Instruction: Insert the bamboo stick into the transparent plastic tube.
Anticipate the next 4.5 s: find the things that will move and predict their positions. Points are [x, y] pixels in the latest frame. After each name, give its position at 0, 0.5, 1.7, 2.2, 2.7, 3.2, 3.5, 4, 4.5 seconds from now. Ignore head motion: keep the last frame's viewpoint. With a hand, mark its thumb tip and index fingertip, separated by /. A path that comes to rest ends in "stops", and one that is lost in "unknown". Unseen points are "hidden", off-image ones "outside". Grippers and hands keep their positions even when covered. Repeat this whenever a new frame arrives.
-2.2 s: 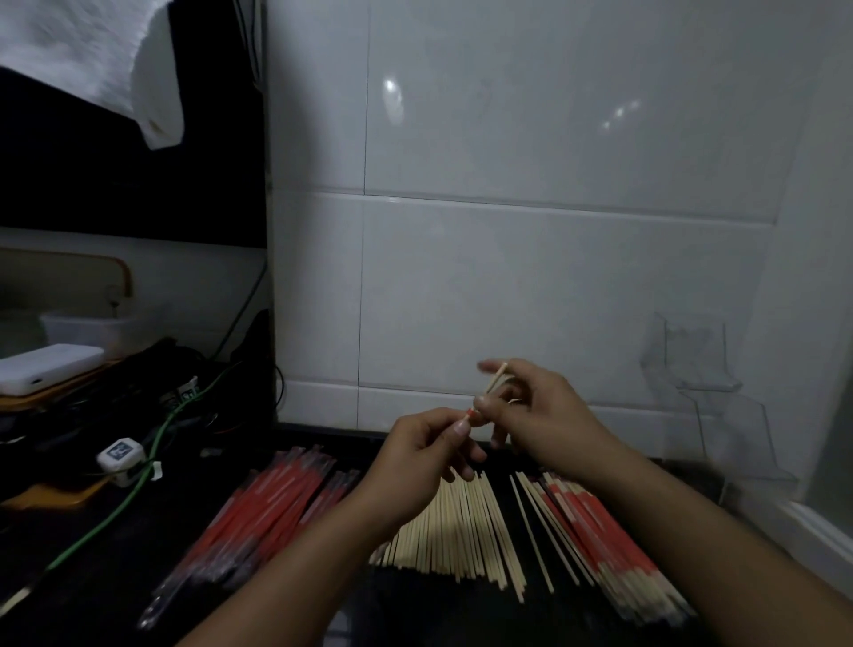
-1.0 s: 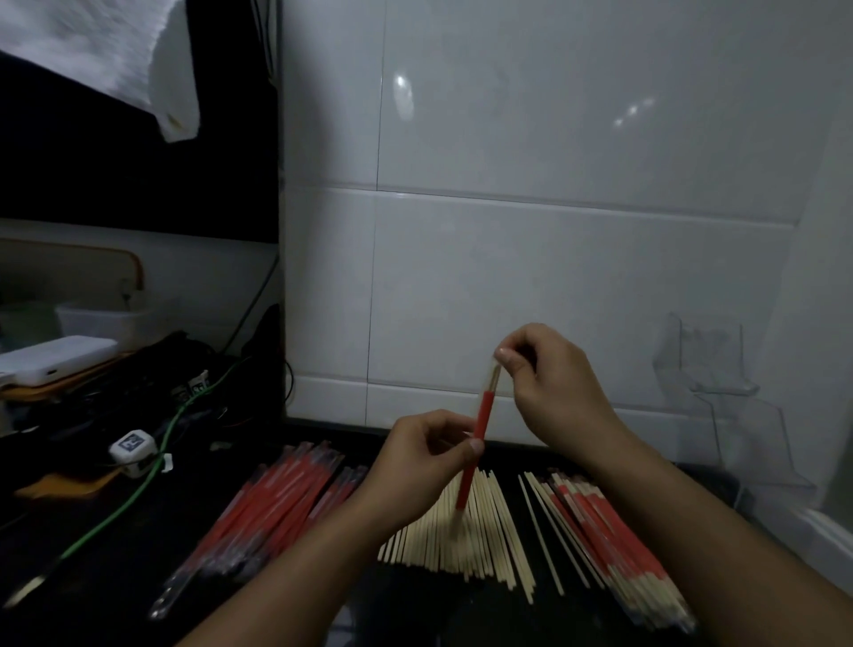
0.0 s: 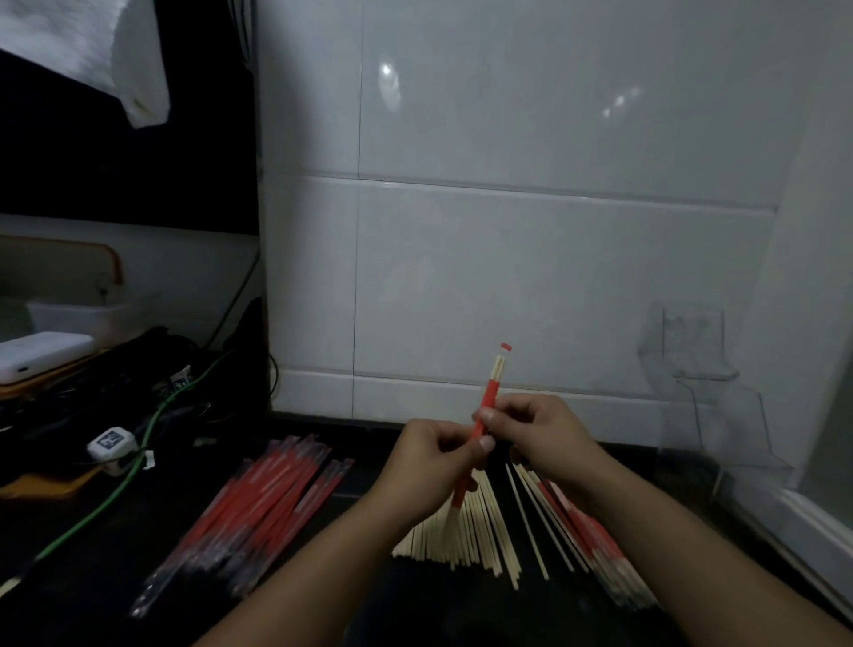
red and clear plastic sleeve: [477, 435] [590, 503] hidden hidden hidden hidden hidden hidden hidden
bamboo stick: [476, 439] [592, 505] hidden hidden hidden hidden hidden hidden hidden
red and clear plastic sleeve: hidden hidden [344, 447] [393, 433] [413, 448] [438, 373] [445, 372] [450, 373] [426, 442]
bamboo stick: [526, 520] [526, 520] [507, 507] [510, 457] [554, 275] [553, 260] [542, 271] [547, 273] [472, 347]
left hand: [489, 436]/[497, 445] [434, 483]/[430, 476] [339, 447]/[331, 452] [405, 379]/[417, 394] [436, 359]/[447, 360] [444, 366]/[453, 363] [446, 373]/[454, 370] [445, 381]/[455, 379] [450, 379]/[465, 377]
right hand: [483, 408]/[473, 420] [580, 486]/[582, 502] [514, 545]/[512, 525] [523, 457]/[503, 445] [593, 237]/[568, 256] [593, 222]/[568, 240] [581, 226]/[557, 247] [583, 232]/[559, 250] [483, 314]/[474, 324]

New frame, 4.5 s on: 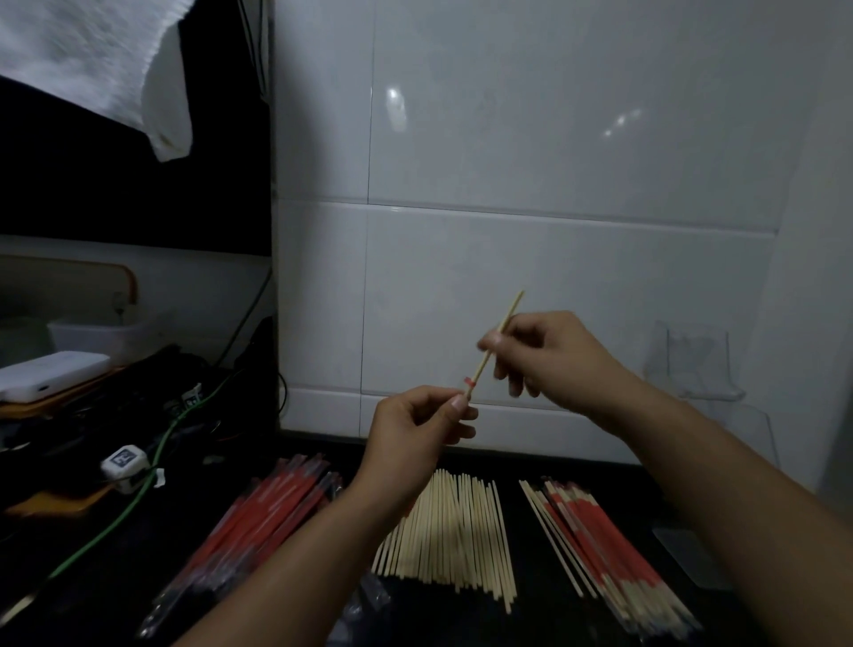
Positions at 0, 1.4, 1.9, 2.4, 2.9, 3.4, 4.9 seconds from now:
red and clear plastic sleeve: [433, 463] [431, 473] [426, 476] [424, 481] [422, 483] [431, 484] [448, 482]
bamboo stick: [478, 371] [431, 477] [426, 478] [424, 483] [421, 485] [432, 485] [447, 484]
bamboo stick: hidden [505, 530] [512, 444] [562, 331] [555, 337] [552, 337] [449, 482]
left hand: [457, 399]/[472, 397] [443, 402]/[453, 396] [440, 402]/[450, 399] [447, 411]/[457, 408] [448, 412]/[460, 409] [458, 416]/[464, 411] [468, 411]/[480, 402]
right hand: [489, 337]/[481, 346] [520, 552]/[511, 547] [522, 430]/[514, 435] [659, 262]/[641, 276] [644, 271]/[625, 286] [641, 270]/[622, 285] [479, 393]/[473, 378]

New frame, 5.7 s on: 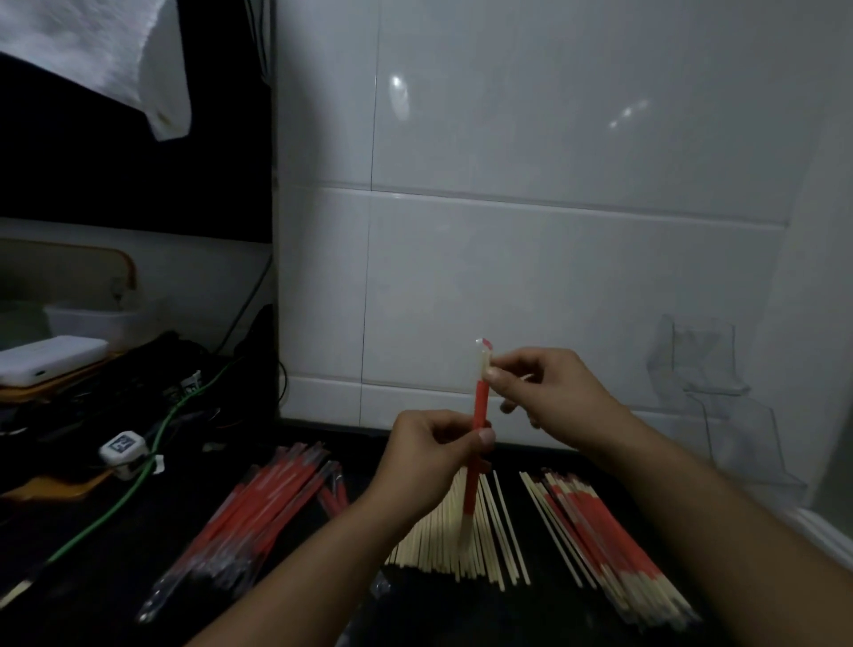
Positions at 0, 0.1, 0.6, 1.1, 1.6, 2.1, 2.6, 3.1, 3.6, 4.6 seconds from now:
red and clear plastic sleeve: [476, 447] [482, 456] [599, 518] hidden hidden hidden hidden hidden hidden hidden
red and clear plastic sleeve: hidden hidden hidden [334, 505] [377, 497] [382, 483] [479, 470] [460, 476] [421, 473] [419, 483]
bamboo stick: hidden hidden [550, 529] [544, 531] [532, 528] [530, 470] [494, 440] [471, 445] [592, 298] [515, 346]
left hand: [486, 431]/[491, 428] [492, 433]/[499, 433] [443, 474]/[438, 475] [396, 549]/[367, 535] [370, 532]/[364, 523] [363, 519]/[375, 520] [451, 531]/[460, 528] [491, 387]/[496, 391] [472, 388]/[473, 392] [483, 410]/[485, 411]
right hand: [484, 365]/[483, 367] [489, 388]/[485, 403] [580, 480]/[587, 500] [536, 552]/[539, 541] [539, 558]/[539, 556] [539, 523]/[530, 516] [481, 430]/[471, 450] [449, 449]/[444, 442] [647, 253]/[609, 283] [541, 291]/[525, 321]

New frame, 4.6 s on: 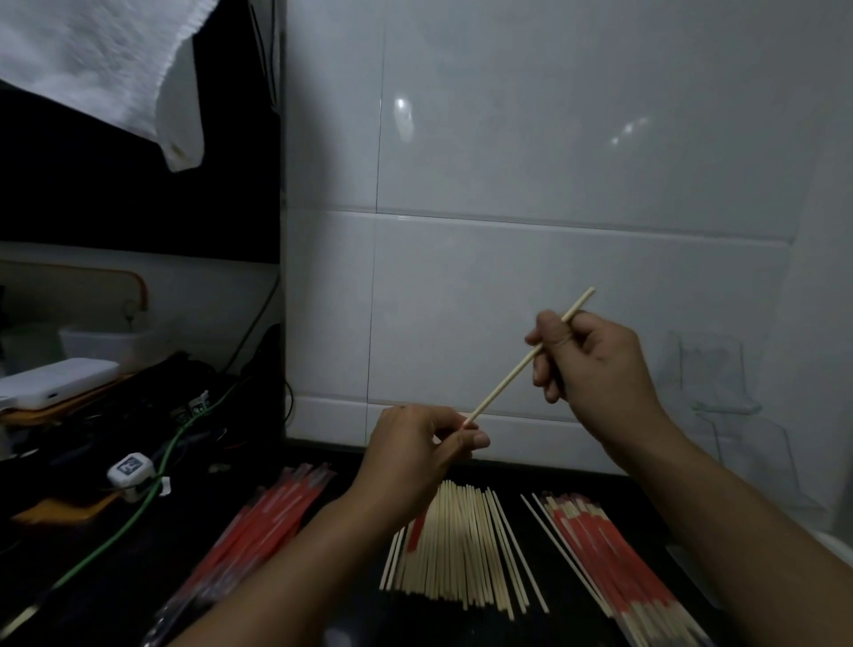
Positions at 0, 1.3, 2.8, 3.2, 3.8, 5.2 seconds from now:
red and clear plastic sleeve: [425, 507] [460, 430] [428, 499] [423, 502] [433, 507] [438, 503]
bamboo stick: [520, 367] [462, 424] [429, 501] [423, 504] [433, 510] [438, 505]
bamboo stick: hidden hidden [556, 343] [555, 355] [559, 357] [440, 503]
left hand: [489, 432]/[491, 434] [467, 429]/[478, 429] [444, 431]/[455, 423] [448, 433]/[455, 426] [452, 435]/[465, 433] [455, 428]/[468, 422]
right hand: [544, 313]/[529, 343] [470, 416]/[454, 425] [634, 283]/[613, 301] [625, 295]/[608, 309] [627, 296]/[610, 313] [466, 411]/[466, 413]

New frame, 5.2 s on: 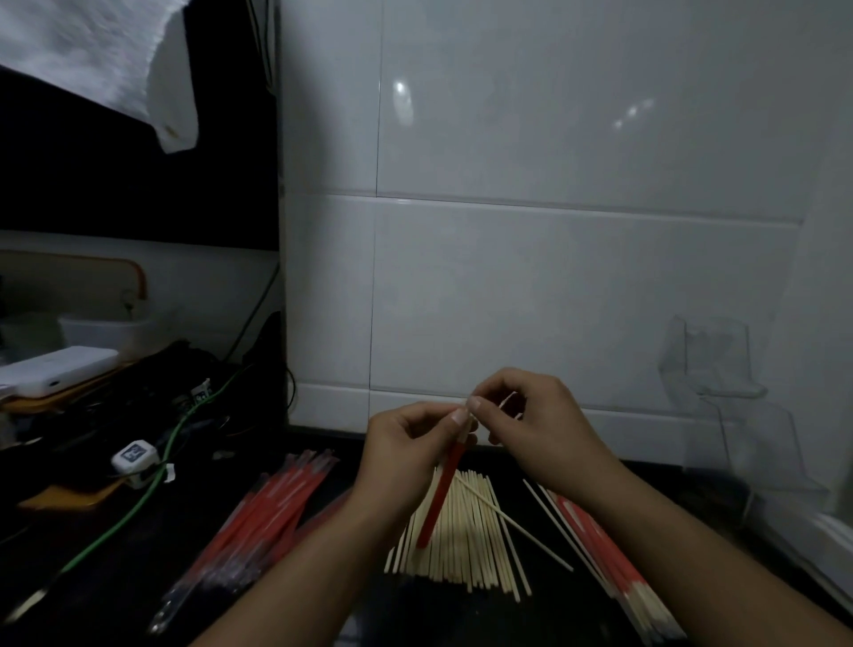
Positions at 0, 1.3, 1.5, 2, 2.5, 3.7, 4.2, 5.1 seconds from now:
red and clear plastic sleeve: [443, 487] [521, 459] [597, 495] [611, 550] hidden hidden hidden hidden
bamboo stick: [441, 490] [520, 463] [595, 496] hidden hidden hidden hidden hidden
bamboo stick: [444, 487] [523, 463] [598, 496] hidden hidden hidden hidden hidden
red and clear plastic sleeve: hidden [315, 527] [315, 527] [315, 527] [355, 508] [445, 351] [445, 367] [457, 382]
bamboo stick: [514, 523] [514, 523] [514, 523] [514, 523] [500, 512] [560, 280] [545, 238] [478, 332]
left hand: [459, 413]/[471, 407] [508, 447]/[517, 458] [462, 470]/[467, 480] [409, 496]/[412, 495] [347, 508]/[338, 515] [438, 367]/[458, 363] [448, 364]/[471, 368] [454, 385]/[474, 384]
right hand: [469, 395]/[469, 397] [528, 409]/[521, 424] [578, 441]/[583, 459] [599, 485]/[594, 483] [528, 539]/[526, 518] [587, 234]/[568, 250] [581, 182]/[562, 195] [491, 292]/[481, 297]

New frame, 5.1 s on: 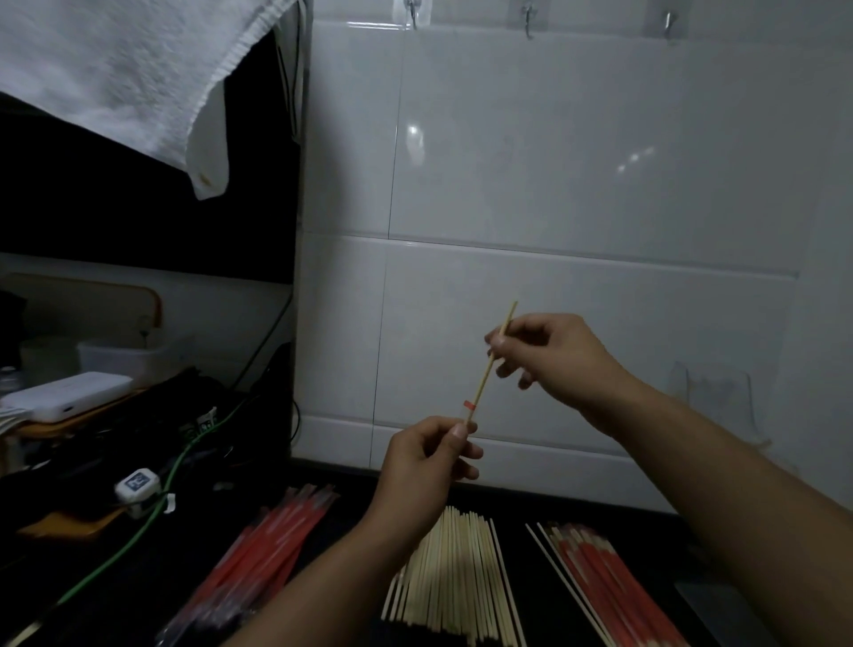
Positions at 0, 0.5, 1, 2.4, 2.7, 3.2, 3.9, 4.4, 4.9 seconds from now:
red and clear plastic sleeve: [461, 430] [447, 513] [439, 518] [426, 530] [423, 537] [418, 546] [420, 552] [421, 577] [427, 575]
bamboo stick: [482, 382] [471, 420] [463, 450] [426, 532] [423, 539] [418, 548] [420, 554] [420, 579] [425, 577]
bamboo stick: hidden hidden hidden [499, 402] [510, 316] [555, 373] [553, 381] [547, 397] [523, 428]
left hand: [457, 426]/[477, 427] [457, 433]/[474, 428] [457, 443]/[474, 435] [442, 455]/[454, 448] [443, 459]/[456, 451] [448, 463]/[463, 456] [453, 471]/[468, 464] [467, 487]/[485, 484] [478, 492]/[493, 485]
right hand: [495, 337]/[486, 341] [505, 375]/[478, 323] [512, 382]/[472, 356] [560, 399]/[548, 397] [615, 291]/[599, 300] [627, 304]/[611, 331] [616, 310]/[601, 337] [596, 316]/[587, 347] [562, 347]/[555, 374]

